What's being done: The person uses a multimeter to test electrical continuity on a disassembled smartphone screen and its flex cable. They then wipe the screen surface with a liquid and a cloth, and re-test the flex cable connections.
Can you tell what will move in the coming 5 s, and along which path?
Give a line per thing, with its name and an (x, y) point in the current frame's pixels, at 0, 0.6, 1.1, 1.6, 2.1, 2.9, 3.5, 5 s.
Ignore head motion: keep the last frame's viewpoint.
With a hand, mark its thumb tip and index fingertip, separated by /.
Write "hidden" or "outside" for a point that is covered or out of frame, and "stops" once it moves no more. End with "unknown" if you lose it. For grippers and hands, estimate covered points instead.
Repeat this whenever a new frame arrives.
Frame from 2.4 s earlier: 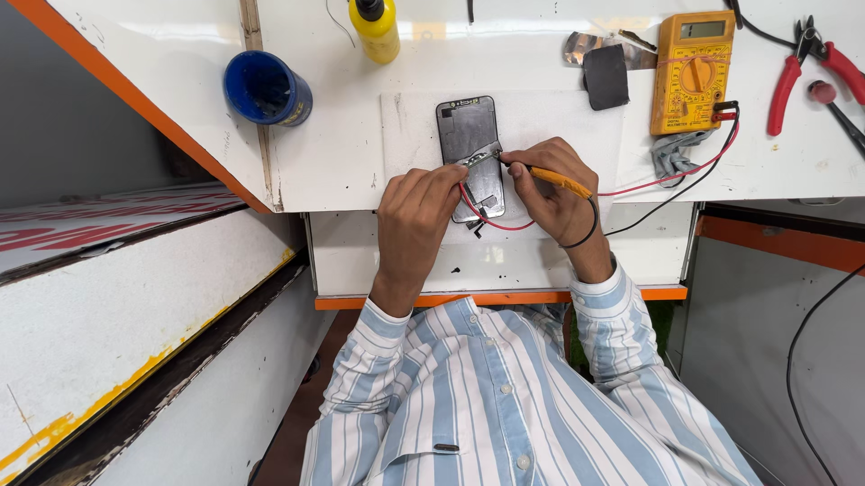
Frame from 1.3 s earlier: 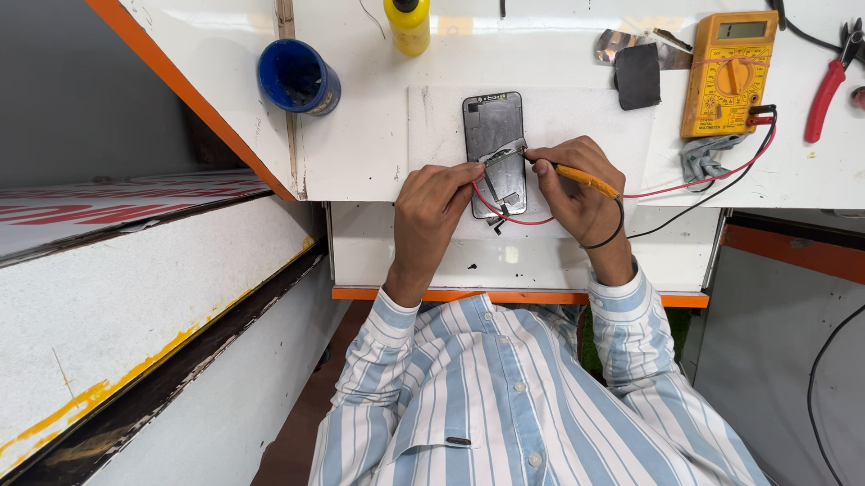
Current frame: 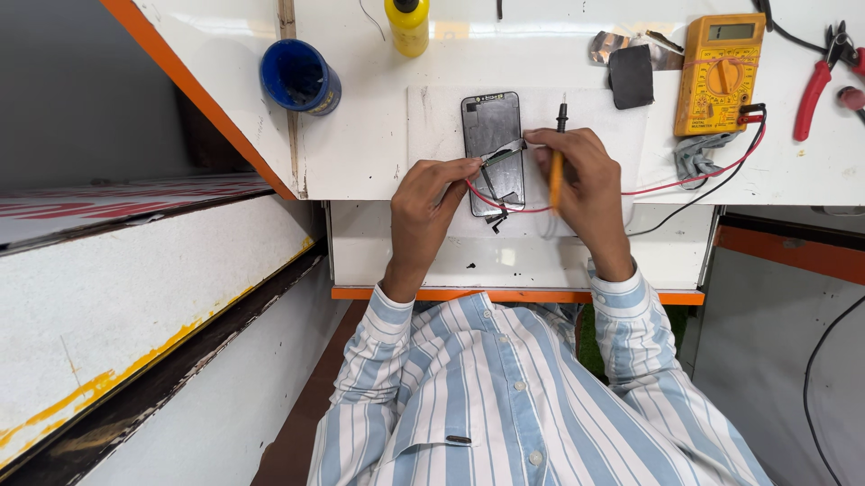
yellow-handled multimeter probe: (557, 159) (536, 100) (573, 181) (534, 211) (535, 212) (562, 142) (548, 147) (548, 151)
red multimeter test lead: (524, 211) (519, 216) (521, 212) (496, 213) (498, 214) (516, 213) stops
phone flex cable: (487, 178) (474, 145) (480, 141) (485, 143) stops
left hand: (469, 180)/(473, 163) (472, 198)/(474, 184) stops
right hand: (536, 158)/(531, 135) (512, 111)/(515, 97) (543, 158)/(524, 157) (507, 216)/(511, 197) (510, 215)/(510, 195) (528, 146)/(524, 156) (515, 154)/(515, 157) (514, 157)/(515, 159)

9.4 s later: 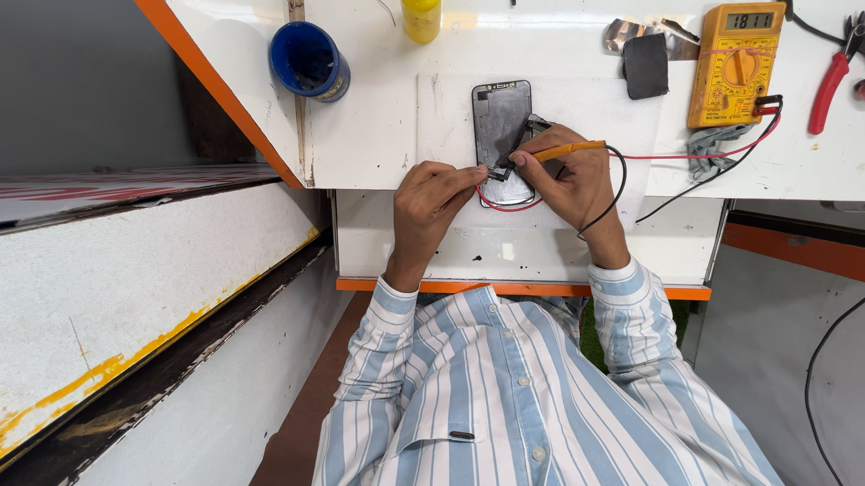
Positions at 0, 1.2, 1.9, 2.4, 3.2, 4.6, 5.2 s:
yellow-handled multimeter probe: (553, 153) (551, 159) (597, 160) (542, 172) (597, 160) (580, 165) (581, 167)
red multimeter test lead: (522, 208) (524, 210) (527, 206) (519, 207) (532, 202) (524, 182) (520, 158)
phone flex cable: (519, 139) (519, 139) (519, 139) (522, 124) (562, 82) stops
left hand: (478, 187)/(482, 170) (479, 187)/(487, 168) (478, 196)/(481, 183) (471, 194)/(475, 182) (487, 164)/(493, 149) (478, 147)/(484, 128) (477, 118)/(479, 101)
right hand: (516, 158)/(518, 153) (517, 164)/(520, 162) (559, 146)/(551, 133) (528, 178)/(529, 161) (561, 151)/(549, 163) (545, 152)/(537, 164) (546, 150)/(539, 166)

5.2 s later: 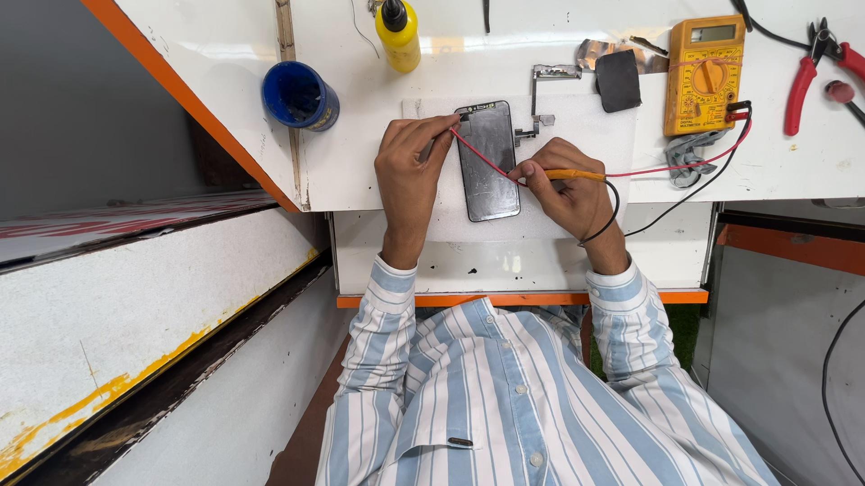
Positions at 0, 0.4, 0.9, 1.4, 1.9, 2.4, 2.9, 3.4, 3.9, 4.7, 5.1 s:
red multimeter test lead: (497, 169) (497, 168) (497, 168) (496, 168) (496, 168) (497, 169) (514, 212) (512, 210) (505, 193) stops
left hand: (453, 134)/(454, 118) (452, 134)/(452, 115) (451, 135)/(452, 117) (452, 135)/(451, 117) (451, 136)/(451, 117) (451, 136)/(451, 118) (471, 170)/(475, 152) (470, 168)/(473, 152) (456, 158)/(458, 140) stops

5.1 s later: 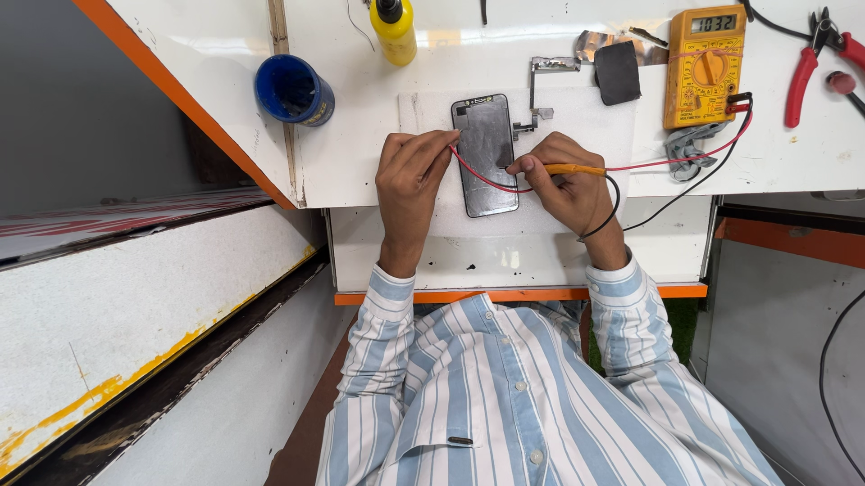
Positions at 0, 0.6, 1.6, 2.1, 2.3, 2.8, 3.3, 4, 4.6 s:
yellow-handled multimeter probe: (557, 169) (529, 182) (556, 166) (553, 151) (545, 146) stops
red multimeter test lead: (501, 188) (494, 187) (503, 190) (505, 192) (508, 206) (512, 225) (511, 223) (512, 222) (514, 217)
left hand: (454, 151)/(455, 134) (453, 151)/(454, 133) (454, 151)/(455, 133) (456, 158)/(458, 139) (461, 178)/(461, 162) (466, 217)/(465, 201) (460, 215)/(463, 204) (457, 214)/(462, 202) (465, 190)/(469, 178)
right hand: (520, 156)/(515, 169) (499, 182)/(487, 173) (530, 156)/(526, 142) (532, 139)/(529, 124) (524, 139)/(522, 119) stops

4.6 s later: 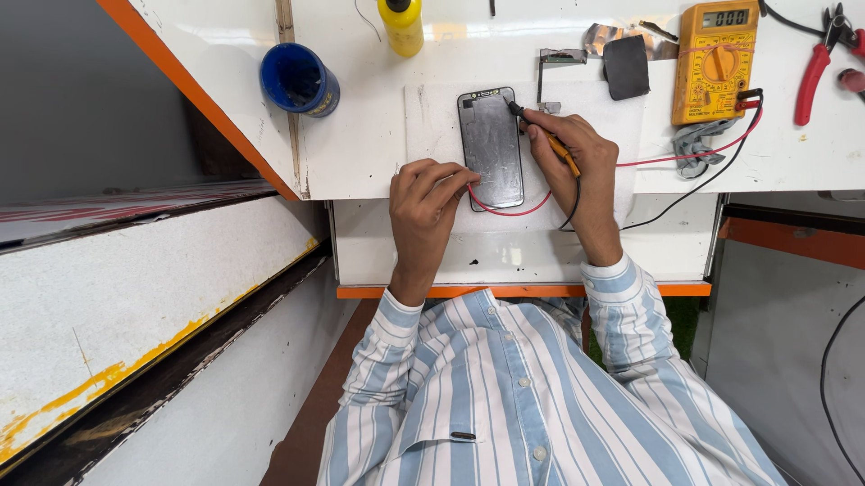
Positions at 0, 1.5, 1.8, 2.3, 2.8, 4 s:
yellow-handled multimeter probe: (551, 140) (549, 140) (550, 139) (562, 147) (542, 133) (529, 135)
red multimeter test lead: (518, 213) (517, 173) (519, 166) (511, 177) (508, 208) (510, 214)
left hand: (469, 186)/(473, 174) (489, 102)/(491, 90) (496, 90)/(497, 78) (460, 142)/(463, 129) (463, 178)/(464, 168) (464, 179)/(465, 170)
right hand: (530, 130)/(528, 110) (532, 131)/(528, 111) (533, 130)/(529, 110) (538, 137)/(540, 117) (516, 128)/(514, 114) (507, 133)/(507, 115)

